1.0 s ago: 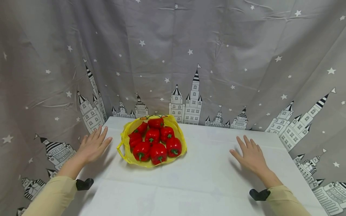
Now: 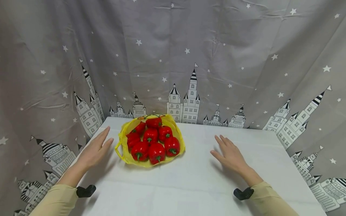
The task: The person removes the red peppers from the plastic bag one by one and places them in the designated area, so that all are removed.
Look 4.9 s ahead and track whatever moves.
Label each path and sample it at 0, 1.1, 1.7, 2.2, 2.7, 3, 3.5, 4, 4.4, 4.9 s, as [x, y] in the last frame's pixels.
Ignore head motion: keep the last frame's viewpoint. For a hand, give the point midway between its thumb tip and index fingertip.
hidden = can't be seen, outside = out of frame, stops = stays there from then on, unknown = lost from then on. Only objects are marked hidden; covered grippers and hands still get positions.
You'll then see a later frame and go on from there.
left hand: [105, 132] [119, 132] [124, 132] [123, 135] [123, 138] stops
right hand: [207, 142] [189, 146] [178, 143] [171, 142] [170, 142] [169, 142] [166, 143] stops

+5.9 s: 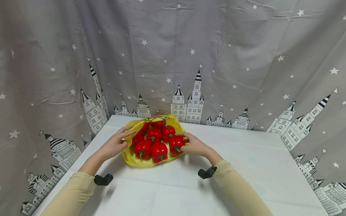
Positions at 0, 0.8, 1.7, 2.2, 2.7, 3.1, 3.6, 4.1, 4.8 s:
red bell pepper: [177, 145] [197, 137] [214, 135] [215, 138] stops
right hand: [172, 141] [192, 135] [209, 133] [209, 135] [208, 135] [208, 135] [209, 135] [215, 131] [206, 128]

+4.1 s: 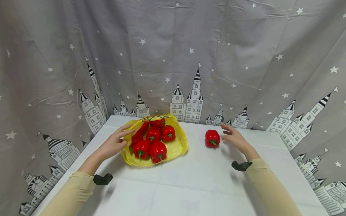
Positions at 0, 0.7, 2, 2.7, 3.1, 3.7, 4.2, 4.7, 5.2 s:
right hand: [215, 131] [206, 128] [168, 142] [156, 147] [154, 147] [152, 147] [152, 148] [152, 149] [155, 146]

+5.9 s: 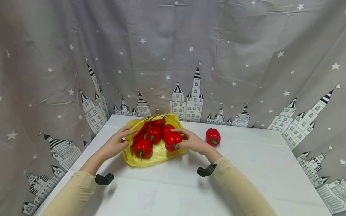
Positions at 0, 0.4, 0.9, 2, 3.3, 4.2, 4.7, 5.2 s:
red bell pepper: [173, 141] [184, 134] [204, 129] [232, 132] [231, 139] stops
right hand: [167, 138] [179, 132] [198, 127] [226, 130] [225, 136] [228, 136] [237, 132] [228, 126]

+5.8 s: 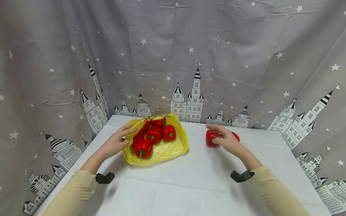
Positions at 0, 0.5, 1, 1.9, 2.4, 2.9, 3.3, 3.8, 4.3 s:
right hand: [203, 132] [185, 138] [167, 142] [148, 145] [141, 146] [140, 146] [140, 147] stops

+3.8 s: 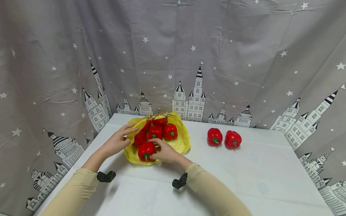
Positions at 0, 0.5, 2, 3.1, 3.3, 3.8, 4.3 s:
red bell pepper: [146, 152] [147, 152] [150, 150] [195, 144] [207, 142] [237, 141] [253, 139]
right hand: [143, 149] [141, 148] [145, 145] [190, 140] [202, 139] [232, 136] [248, 134]

